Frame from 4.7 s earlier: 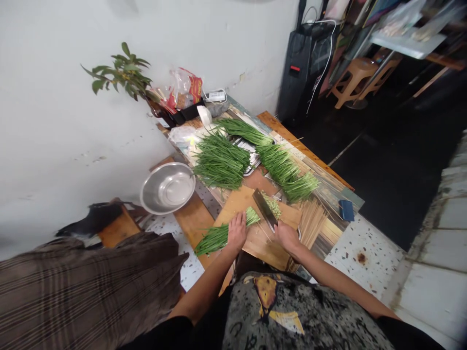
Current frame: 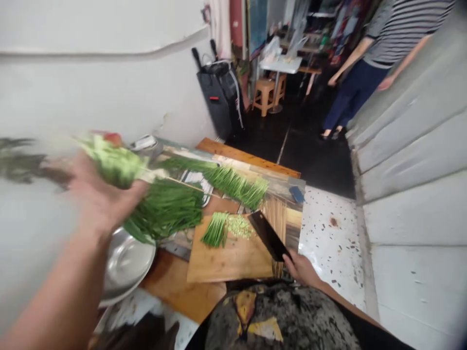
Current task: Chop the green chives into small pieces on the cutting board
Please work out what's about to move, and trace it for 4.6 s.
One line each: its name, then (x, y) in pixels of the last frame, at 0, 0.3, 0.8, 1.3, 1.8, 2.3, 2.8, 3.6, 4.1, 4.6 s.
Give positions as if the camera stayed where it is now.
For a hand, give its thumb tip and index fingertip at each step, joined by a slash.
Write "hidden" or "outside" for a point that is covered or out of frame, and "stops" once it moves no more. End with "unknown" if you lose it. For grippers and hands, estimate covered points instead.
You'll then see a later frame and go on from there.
cleaver: (269, 238) (262, 234) (255, 240) (253, 239) (246, 236) (261, 221) (243, 255) (240, 255) (243, 245) (245, 231)
bunch of long green chives: hidden (208, 267) (226, 280) (226, 278) (226, 280) (228, 256) (221, 279) (216, 289) (154, 238) (168, 191)
right hand: (285, 255)/(285, 260) (278, 250)/(281, 254) (271, 251)/(273, 251) (269, 248)/(272, 249) (263, 246)/(266, 246) (275, 237)/(279, 238) (258, 263)/(261, 263) (253, 261)/(257, 262) (259, 254)/(260, 259) (255, 241)/(255, 247)

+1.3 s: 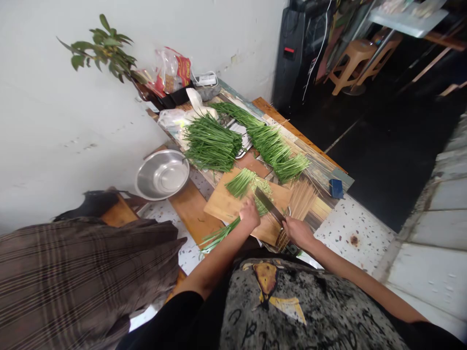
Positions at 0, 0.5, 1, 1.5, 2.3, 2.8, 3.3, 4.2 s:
cleaver: (271, 207) (266, 202) (288, 195) (256, 215) (253, 214) (260, 207) (267, 196) (310, 202)
bunch of long green chives: (233, 226) (233, 227) (242, 210) (230, 223) (223, 229) (192, 162) (213, 130) hidden
bundle of cut chive stems: hidden hidden hidden (257, 195) (257, 195) (257, 195) (257, 195) (265, 190)
left hand: (256, 216)/(253, 196) (254, 219)/(251, 199) (267, 204)/(259, 182) (246, 220)/(237, 207) (235, 218)/(238, 210) (211, 159)/(215, 154) (228, 134)/(231, 130) (262, 201)/(260, 181)
right hand: (283, 223)/(285, 225) (278, 217)/(280, 220) (296, 215)/(299, 219) (268, 229)/(270, 231) (263, 225)/(265, 228) (273, 221)/(271, 226) (274, 208)/(270, 214) (313, 220)/(313, 229)

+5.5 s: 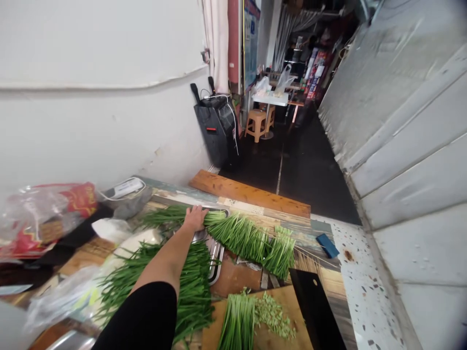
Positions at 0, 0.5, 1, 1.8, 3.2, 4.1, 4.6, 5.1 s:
cleaver: hidden hidden (318, 319) outside (301, 348) outside outside outside
bunch of long green chives: (186, 216) (172, 211) (163, 192) outside outside outside outside outside
left hand: (202, 226)/(207, 213) (193, 208)/(197, 197) (189, 196)/(183, 173) outside outside outside outside outside

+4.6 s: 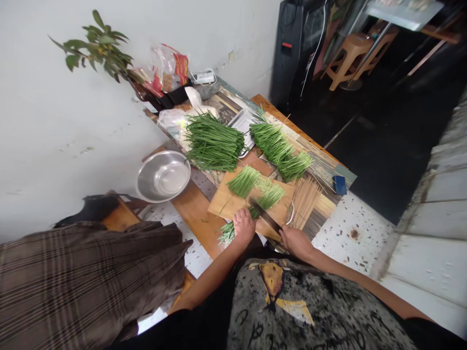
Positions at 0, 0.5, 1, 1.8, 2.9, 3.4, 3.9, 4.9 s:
cleaver: (266, 217) (266, 218) (264, 218) (283, 203) (314, 224) (329, 233) (327, 225) (316, 222)
bunch of long green chives: (237, 226) (237, 228) (237, 228) (208, 138) hidden hidden hidden hidden
bundle of cut chive stems: (269, 197) (269, 197) (269, 197) (269, 197) (269, 197) (269, 197) (261, 190) (247, 179)
left hand: (254, 217)/(248, 211) (250, 217)/(249, 213) (250, 218)/(250, 212) (223, 138)/(223, 141) (283, 194)/(285, 192) unknown
right hand: (281, 231)/(283, 234) (279, 233)/(281, 234) (275, 230)/(277, 230) (295, 220)/(294, 226) (318, 237)/(317, 240) (339, 261)/(345, 251) (331, 246)/(338, 240) (317, 246)/(322, 239)

